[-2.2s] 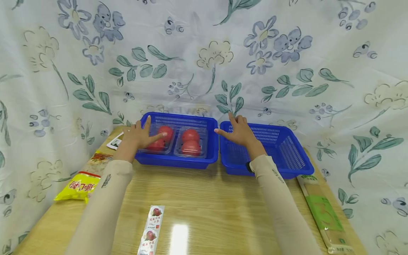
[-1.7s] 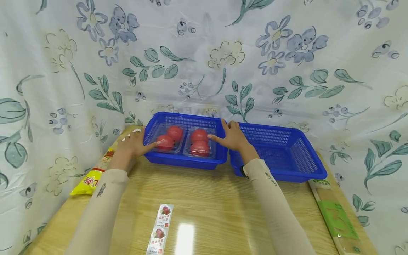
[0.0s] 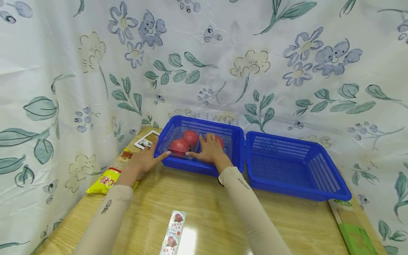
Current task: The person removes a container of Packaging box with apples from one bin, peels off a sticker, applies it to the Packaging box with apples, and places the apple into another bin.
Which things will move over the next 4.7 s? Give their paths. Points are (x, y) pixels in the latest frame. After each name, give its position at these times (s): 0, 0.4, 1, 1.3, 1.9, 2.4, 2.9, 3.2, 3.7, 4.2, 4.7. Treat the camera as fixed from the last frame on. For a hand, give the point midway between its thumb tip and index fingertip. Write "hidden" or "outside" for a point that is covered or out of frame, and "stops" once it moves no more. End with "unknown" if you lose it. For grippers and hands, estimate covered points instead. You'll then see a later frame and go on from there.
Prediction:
right hand: (189, 144) (188, 147) (188, 146) (187, 145) (186, 143) (185, 138) (183, 136) (181, 135) (175, 132) (178, 133) (183, 130)

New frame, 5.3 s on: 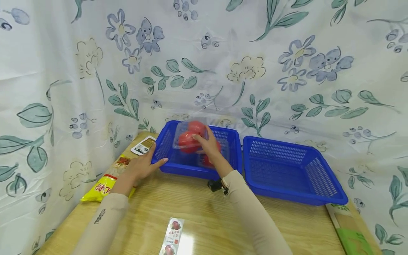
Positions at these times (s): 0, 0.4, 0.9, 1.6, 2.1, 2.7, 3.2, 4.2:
clear plastic box of red fruit: (191, 137) (200, 141) (208, 151) (216, 172) (220, 191) (226, 210) (224, 215) (224, 215)
left hand: (156, 151) (156, 146) (173, 143) (192, 161) (197, 181) (202, 199) (201, 207) (203, 208)
right hand: (195, 130) (207, 133) (218, 143) (224, 159) (228, 174) (231, 190) (231, 195) (243, 215)

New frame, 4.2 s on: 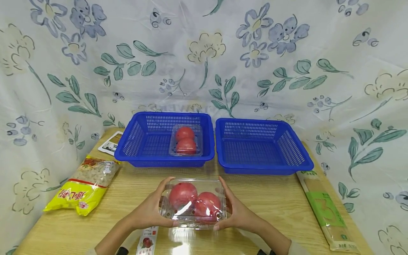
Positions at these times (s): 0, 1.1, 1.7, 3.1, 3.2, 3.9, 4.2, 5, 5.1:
white sticker backing strip: (148, 239) (148, 239) (148, 239) (148, 239) (148, 239) (148, 233) (146, 232) (151, 217) (152, 216)
fruit label sticker: (147, 247) (147, 247) (147, 247) (147, 247) (147, 247) (146, 246) (145, 240) (151, 223) (152, 222)
left hand: (173, 199) (175, 196) (175, 196) (144, 215) (145, 218) (147, 221) (148, 220) (146, 206) (145, 202)
right hand: (213, 199) (212, 195) (212, 197) (219, 195) (219, 194) (219, 193) (222, 190) (224, 188) (225, 186)

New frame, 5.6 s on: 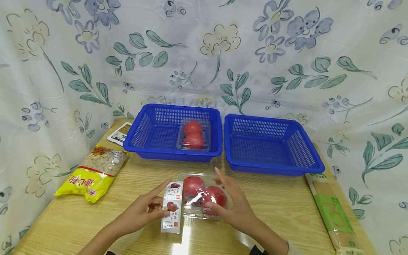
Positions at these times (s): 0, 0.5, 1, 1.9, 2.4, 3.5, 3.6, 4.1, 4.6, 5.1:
white sticker backing strip: (172, 207) (185, 212) (189, 209) (196, 199) (194, 198) (194, 201) (193, 201) (191, 199) (188, 200) (185, 202)
fruit label sticker: (171, 216) (183, 223) (186, 223) (193, 211) (192, 208) (192, 208) (192, 208) (191, 206) (191, 203) (194, 197)
left hand: (165, 194) (178, 198) (181, 202) (184, 222) (185, 217) (183, 218) (183, 219) (183, 221) (181, 213) (179, 211)
right hand: (207, 187) (182, 200) (185, 198) (194, 187) (190, 195) (180, 209) (180, 209) (180, 208) (185, 201) (191, 195)

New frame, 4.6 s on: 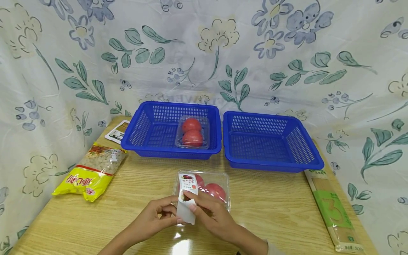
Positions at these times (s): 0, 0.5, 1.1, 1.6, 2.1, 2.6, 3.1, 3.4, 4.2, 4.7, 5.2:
white sticker backing strip: (187, 198) (184, 201) (182, 193) (181, 196) (179, 198) (177, 201) (178, 202) (178, 203) (159, 198) (157, 204) (159, 202)
fruit label sticker: (189, 202) (192, 196) (197, 188) (186, 198) (183, 202) (179, 210) (182, 206) (185, 204) (207, 176) (208, 179) (206, 179)
left hand: (180, 212) (178, 209) (174, 206) (174, 203) (171, 196) (169, 196) (168, 198) (168, 197) (151, 190) (149, 195) (169, 174)
right hand: (183, 200) (189, 194) (195, 188) (182, 204) (179, 209) (175, 217) (178, 212) (181, 206) (202, 184) stops

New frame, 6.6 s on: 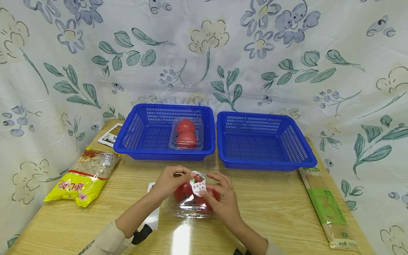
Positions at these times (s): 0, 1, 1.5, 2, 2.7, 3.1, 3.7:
right hand: (196, 190) (193, 199) (197, 198) (199, 198) (196, 190) (195, 192) (194, 193)

